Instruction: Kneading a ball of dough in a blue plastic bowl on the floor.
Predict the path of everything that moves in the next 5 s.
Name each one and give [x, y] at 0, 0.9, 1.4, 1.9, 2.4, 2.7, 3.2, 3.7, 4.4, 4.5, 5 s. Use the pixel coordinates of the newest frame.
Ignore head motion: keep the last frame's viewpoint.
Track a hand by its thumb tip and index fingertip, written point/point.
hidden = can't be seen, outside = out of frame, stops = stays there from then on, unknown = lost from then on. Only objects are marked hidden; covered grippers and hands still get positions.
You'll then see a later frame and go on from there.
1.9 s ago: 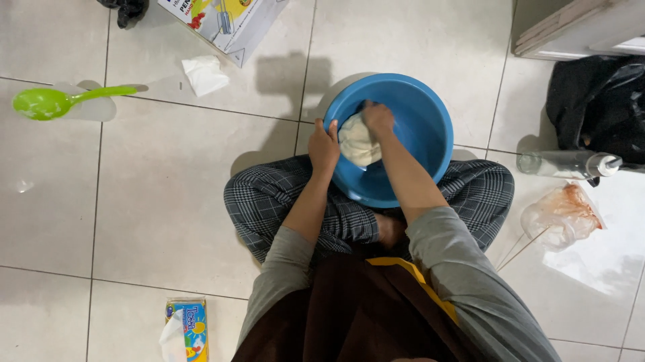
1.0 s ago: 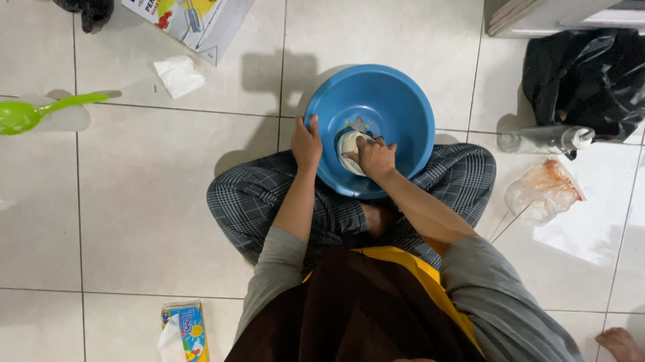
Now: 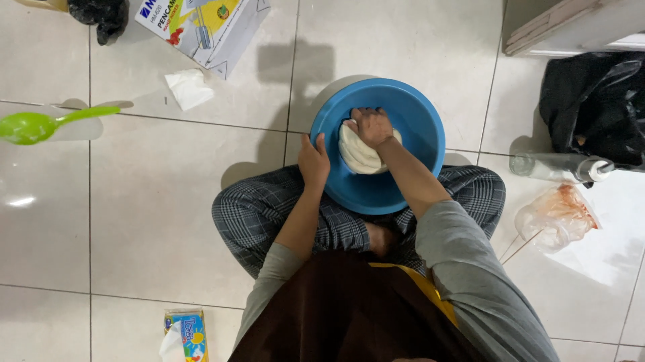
ball of white dough: [367, 145] [361, 144] [357, 157] [369, 175] [365, 154] [366, 140] [367, 140] [369, 146] [360, 133] [358, 131] [352, 147]
left hand: [319, 135]/[303, 134] [322, 135]/[309, 133] [318, 129]/[308, 128] [317, 128]/[311, 130] [323, 131]/[316, 136] [320, 132]/[313, 136] [321, 127]/[311, 130] [326, 125]/[320, 130] [327, 127]/[313, 126] stops
right hand: [345, 121]/[356, 118] [377, 104]/[381, 116] [328, 158]/[330, 152] [359, 184]/[364, 167] [338, 143]/[346, 136] [343, 116]/[349, 118] [346, 116]/[349, 113] [393, 149]/[412, 137] [366, 94]/[375, 112] [357, 92]/[371, 101] [330, 157]/[330, 140]

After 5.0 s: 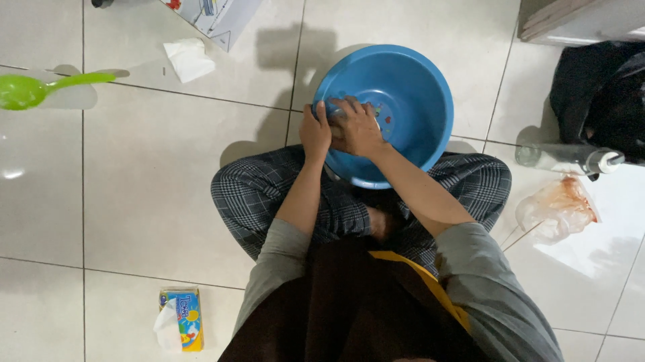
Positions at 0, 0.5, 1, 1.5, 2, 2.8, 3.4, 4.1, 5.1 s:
blue plastic bowl: [382, 116] [383, 116] [386, 123] [388, 125] [387, 125] [383, 125] [384, 124] [385, 135] [387, 136]
ball of white dough: [356, 128] [371, 146] [379, 151] [375, 145] [372, 135] [376, 128] [358, 132] [370, 162] [375, 144]
left hand: [320, 104]/[312, 107] [323, 119]/[309, 121] [336, 77]/[326, 92] [338, 79]/[334, 98] [337, 91]/[327, 107] [331, 109]/[320, 105] [331, 111]/[318, 110] [331, 105]/[321, 105] [329, 106]/[329, 123]
right hand: [333, 137]/[333, 119] [354, 155]/[366, 149] [351, 157]/[355, 141] [344, 134]/[353, 123] [341, 116]/[351, 113] [417, 125]/[409, 126] [345, 100]/[354, 102] [353, 174]/[364, 149] [348, 120]/[360, 116]

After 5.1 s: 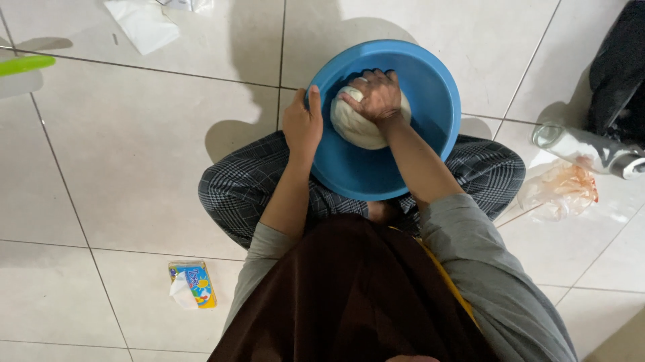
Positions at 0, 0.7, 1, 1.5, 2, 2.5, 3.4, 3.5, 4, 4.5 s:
ball of white dough: [369, 117] [369, 109] [367, 110] [357, 106] [349, 150] [363, 130] [363, 104] [364, 105] [365, 102] [359, 95]
left hand: [313, 88]/[315, 102] [315, 105]/[309, 112] [308, 99]/[302, 94] [309, 97]/[301, 89] [307, 98]/[305, 97] [311, 100]/[305, 98] [305, 94]/[301, 95] [305, 96]/[301, 97] [305, 104]/[300, 103] [313, 101]/[295, 94]
right hand: [337, 93]/[352, 86] [345, 112]/[342, 81] [415, 110]/[421, 107] [374, 62]/[380, 70] [342, 170]/[327, 146] [337, 134]/[350, 128] [342, 74]/[355, 74] [342, 74]/[353, 74] [408, 117]/[418, 115] [394, 60]/[391, 70]

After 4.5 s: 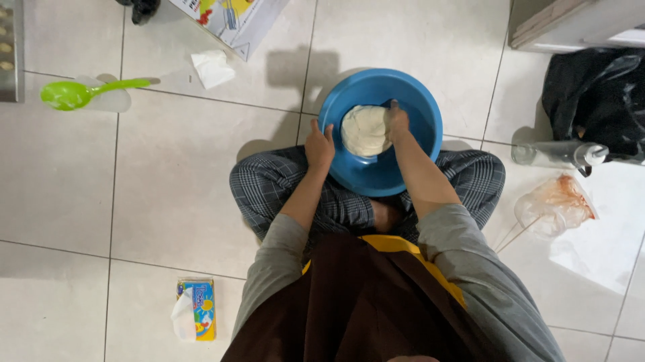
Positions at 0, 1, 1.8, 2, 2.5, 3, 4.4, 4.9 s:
ball of white dough: [367, 131] [362, 160] [368, 144] [368, 139] [370, 144] [371, 136] [359, 149] [364, 141]
left hand: [329, 122]/[315, 120] [321, 115]/[317, 120] [321, 108]/[317, 118] [321, 106]/[319, 119] [325, 110]/[321, 117] [324, 117]/[310, 117] [329, 110]/[320, 119] [326, 119]/[318, 124]
right hand: [392, 99]/[392, 112] [352, 159]/[367, 168] [357, 107]/[366, 118] [361, 99]/[370, 114] [373, 114]/[376, 120] [410, 111]/[402, 116] [349, 137]/[359, 138] [354, 123]/[363, 118]

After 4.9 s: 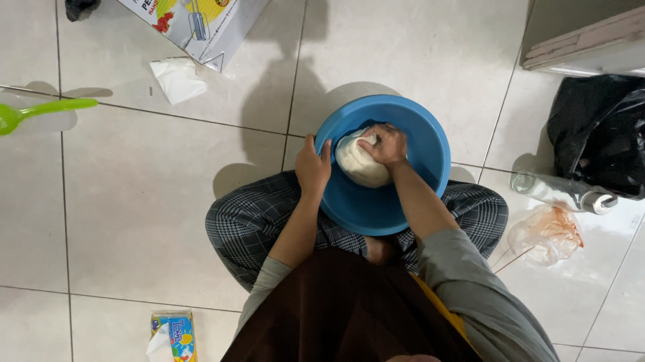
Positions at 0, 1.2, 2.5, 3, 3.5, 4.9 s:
blue plastic bowl: [381, 165] [386, 154] stops
ball of white dough: [365, 158] [370, 145] [368, 176] [369, 166] [372, 147] [371, 154]
left hand: [327, 140]/[316, 142] [333, 133]/[314, 127] [322, 133]/[324, 137] [325, 136]/[326, 140] [333, 135]/[326, 141] [338, 132]/[323, 127]
right hand: [357, 142]/[366, 136] [411, 132]/[407, 133] [347, 173]/[353, 172] [344, 152]/[351, 152] [348, 115]/[357, 122] [414, 163]/[397, 159]

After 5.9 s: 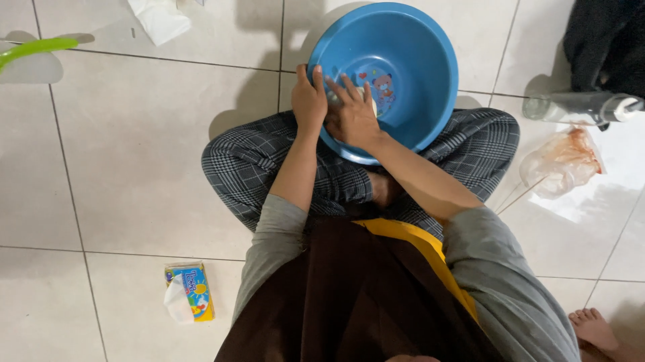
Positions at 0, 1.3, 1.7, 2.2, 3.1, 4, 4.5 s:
blue plastic bowl: [382, 82] [386, 92] [388, 90] [392, 94] [381, 94] [381, 87] [380, 85]
ball of white dough: [353, 107] [371, 103] [375, 91] [377, 102] [367, 105] [404, 95] [373, 104]
left hand: [319, 70]/[312, 70] [325, 77]/[315, 77] [323, 77]/[316, 78] [325, 81]/[317, 80] [313, 75]/[314, 78] [316, 89]/[308, 73] [315, 89]/[306, 74]
right hand: [332, 124]/[326, 103] [335, 84]/[349, 77] [341, 68]/[353, 61] [347, 82]/[357, 73] [392, 66]/[397, 78] [417, 103]/[431, 69] [397, 104]/[401, 91]

